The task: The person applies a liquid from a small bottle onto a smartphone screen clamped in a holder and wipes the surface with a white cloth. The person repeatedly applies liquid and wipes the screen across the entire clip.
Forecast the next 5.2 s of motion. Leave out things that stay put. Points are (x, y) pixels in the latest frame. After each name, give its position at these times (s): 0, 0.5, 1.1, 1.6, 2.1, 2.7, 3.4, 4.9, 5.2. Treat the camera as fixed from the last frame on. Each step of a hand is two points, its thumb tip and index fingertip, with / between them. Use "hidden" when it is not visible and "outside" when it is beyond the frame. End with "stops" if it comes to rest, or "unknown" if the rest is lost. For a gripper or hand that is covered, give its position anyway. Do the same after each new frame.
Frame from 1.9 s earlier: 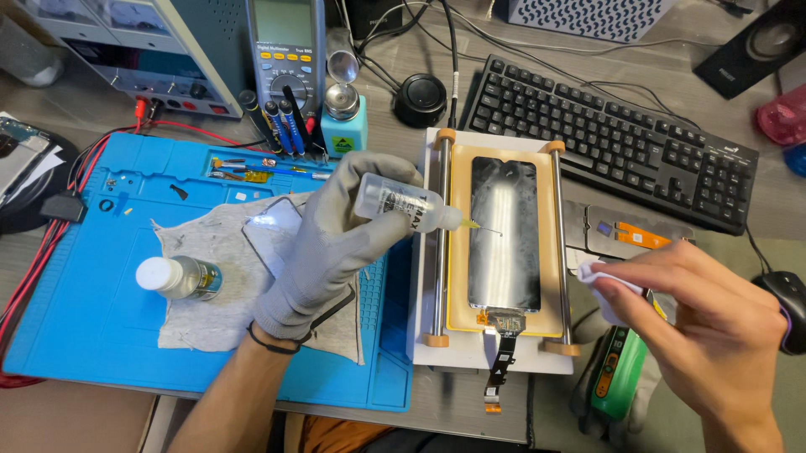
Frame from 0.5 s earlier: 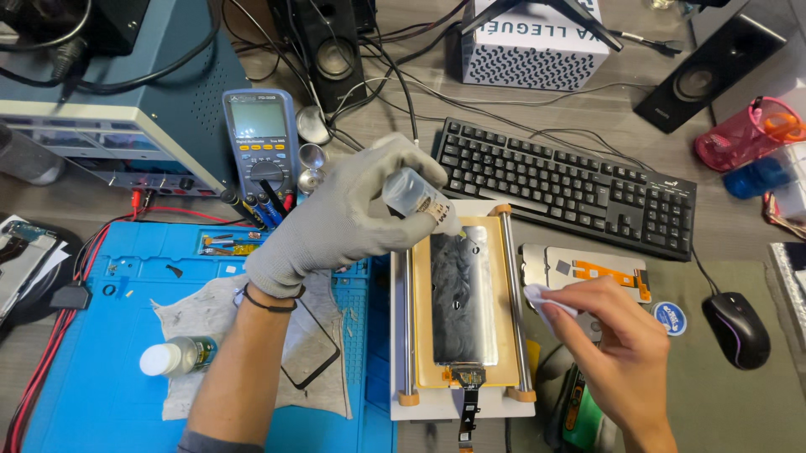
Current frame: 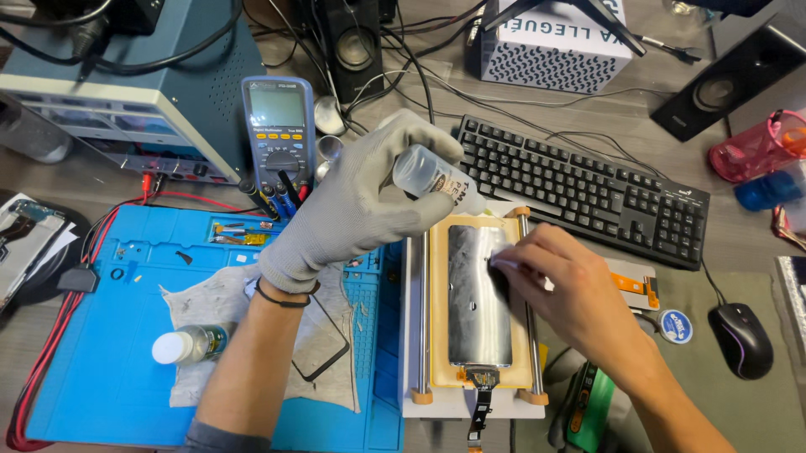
clear needle-tip squeeze bottle: (438, 181) (405, 216) (385, 219) (386, 223) (385, 221) (387, 223) (388, 225) (397, 237) (393, 231)
small white cloth: (508, 264) (503, 255) (501, 239) (496, 241) (504, 262) (489, 239) (487, 249) (482, 269) (488, 289)
left hand: (453, 188)/(456, 162) (409, 225)/(409, 195) (393, 223)/(389, 195) (390, 228)/(388, 198) (385, 228)/(385, 197) (386, 231)/(387, 199) (392, 232)/(393, 201) (404, 245)/(404, 216) (400, 239)/(400, 209)
right hand: (504, 270)/(496, 258) (493, 266)/(492, 258) (498, 248)/(492, 237) (496, 250)/(488, 241) (502, 278)/(492, 268) (486, 253)/(483, 241) (488, 263)/(482, 249) (488, 281)/(483, 266) (492, 307)/(487, 292)

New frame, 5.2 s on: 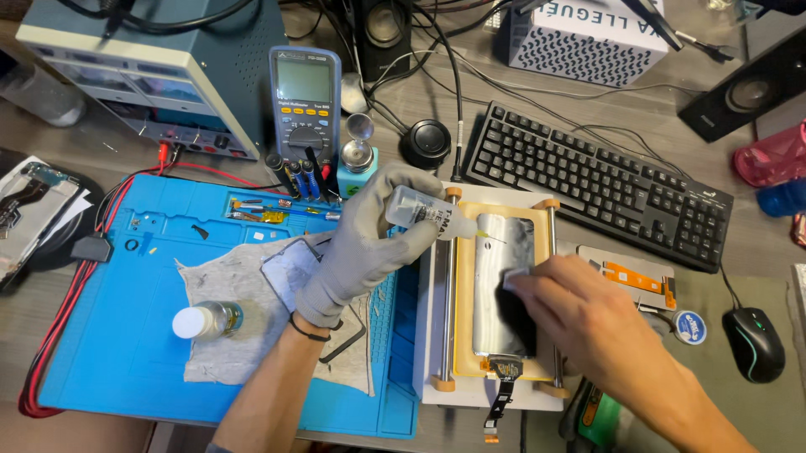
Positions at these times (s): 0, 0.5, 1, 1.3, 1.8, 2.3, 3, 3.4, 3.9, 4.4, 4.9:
clear needle-tip squeeze bottle: (427, 214) (428, 211) (422, 208) (417, 203) (412, 196) (408, 193) (412, 195) (408, 194) (409, 195) (424, 207) (429, 216)
small white cloth: (516, 278) (497, 263) (495, 264) (490, 276) (492, 221) (492, 222) (489, 222) (504, 224) (502, 255) (566, 311) (606, 344)
left hand: (433, 222)/(435, 192) (432, 218)/(436, 188) (431, 213)/(429, 184) (419, 212)/(423, 181) (418, 202)/(414, 170) (412, 201)/(409, 167) (416, 202)/(412, 168) (419, 200)/(413, 167) (414, 201)/(411, 168) (424, 215)/(427, 182) (431, 220)/(432, 189)
right hand: (521, 296)/(515, 281) (499, 298)/(488, 264) (529, 307)/(490, 262) (526, 349)/(486, 278) (525, 262)/(487, 221) (526, 264)/(486, 223) (518, 262)/(479, 228) (523, 250)/(497, 227) (526, 272)/(496, 255) (589, 300)/(561, 279) (636, 339)/(597, 341)

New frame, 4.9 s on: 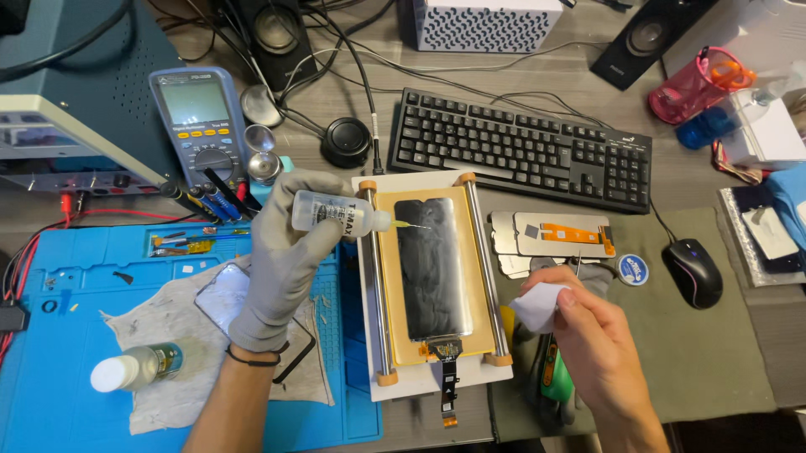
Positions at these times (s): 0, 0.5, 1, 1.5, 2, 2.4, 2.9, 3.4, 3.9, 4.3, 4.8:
clear needle-tip squeeze bottle: (336, 215) (334, 215) (336, 215) (337, 218) (352, 237) (369, 258) (368, 262) (320, 218) (309, 215) (343, 226) (343, 227)
small white cloth: (539, 306) (518, 307) (518, 298) (525, 296) (531, 298) (548, 297) (494, 270) (435, 232) (424, 230) (435, 262) (435, 274)
left hand: (340, 220)/(334, 188) (337, 222)/(333, 189) (338, 223)/(334, 189) (340, 228)/(336, 190) (353, 244)/(354, 209) (374, 269)/(376, 236) (364, 274)/(377, 239) (319, 228)/(317, 188) (306, 222)/(304, 180) (350, 234)/(345, 204) (350, 234)/(345, 202)
right hand: (563, 295)/(531, 305) (521, 316)/(490, 281) (514, 310)/(509, 300) (554, 304)/(520, 294) (528, 306)/(532, 295) (534, 301)/(542, 295) (509, 282)/(498, 273) (452, 250)/(433, 235) (432, 249)/(418, 237) (446, 276)/(440, 267) (465, 323)/(434, 289)

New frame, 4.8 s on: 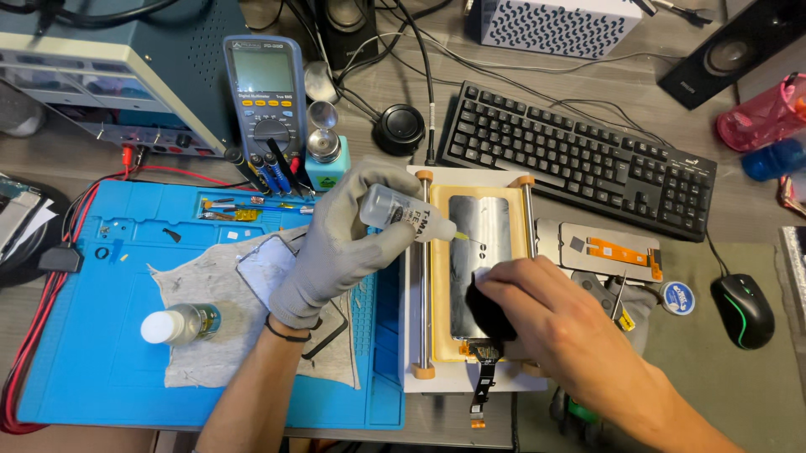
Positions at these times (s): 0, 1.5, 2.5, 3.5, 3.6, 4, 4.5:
clear needle-tip squeeze bottle: (404, 215) (386, 214) (393, 212) (377, 205) (379, 202) (372, 199) (372, 198)
small white cloth: (484, 276) (489, 291) (492, 272) (464, 270) (478, 270) (471, 241) (453, 281)
left hand: (411, 223)/(411, 191) (390, 226)/(389, 185) (401, 221)/(401, 188) (380, 211)/(379, 174) (377, 210)/(380, 171) (371, 204)/(373, 166) (372, 202)/(373, 164)
right hand: (507, 329)/(482, 290) (511, 313)/(492, 303) (506, 297)/(492, 281) (517, 331)/(464, 288) (499, 310)/(481, 282) (492, 269)/(477, 256) (485, 309)/(452, 291)

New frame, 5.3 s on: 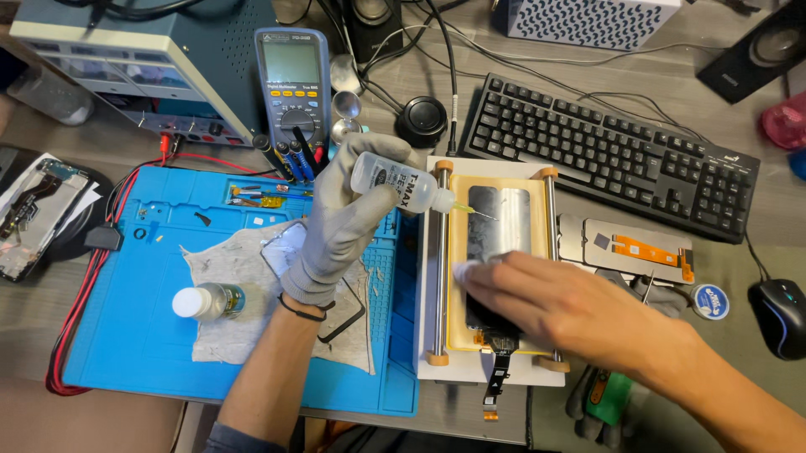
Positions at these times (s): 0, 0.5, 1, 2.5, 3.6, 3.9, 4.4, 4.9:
clear needle-tip squeeze bottle: (398, 184) (402, 187) (404, 189) (413, 192) (400, 188) (402, 189) (402, 190) (411, 188)
small white cloth: (466, 271) (478, 290) (490, 294) (525, 326) (534, 296) (527, 291) (517, 283) (534, 270)
left hand: (394, 189)/(399, 150) (401, 193)/(403, 152) (403, 193)/(405, 157) (410, 198)/(414, 160) (396, 194)/(402, 155) (398, 195)/(403, 156) (402, 195)/(405, 156) (410, 192)/(414, 156)
right hand: (496, 302)/(463, 275) (505, 306)/(482, 291) (517, 320)/(488, 297) (521, 347)/(504, 326) (536, 335)/(513, 307) (544, 265)/(515, 240) (536, 306)/(510, 283) (561, 279)/(528, 269)

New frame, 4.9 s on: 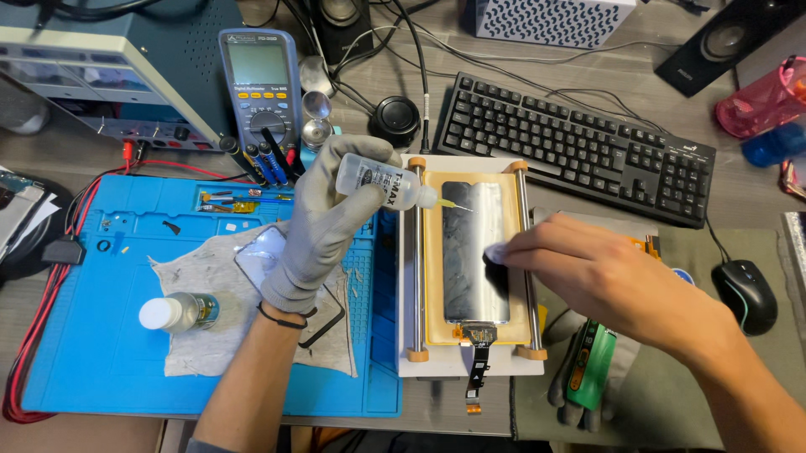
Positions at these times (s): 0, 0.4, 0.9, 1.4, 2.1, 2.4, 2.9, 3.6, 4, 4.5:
small white cloth: (496, 253) (696, 311) stops
green rotary glue-remover tool: (591, 364) (591, 364) (641, 354) (655, 329) (564, 262) (560, 262) (561, 257) (581, 241) (628, 314) (659, 299)
right hand: (533, 267)/(501, 260) (671, 328)/(676, 311) (605, 350)/(628, 331) (632, 343)/(614, 303) (559, 281)/(571, 241) (559, 274)/(575, 240) (555, 279)/(574, 242) (587, 269)/(602, 224) (695, 286)/(653, 297) (746, 276)/(727, 279)

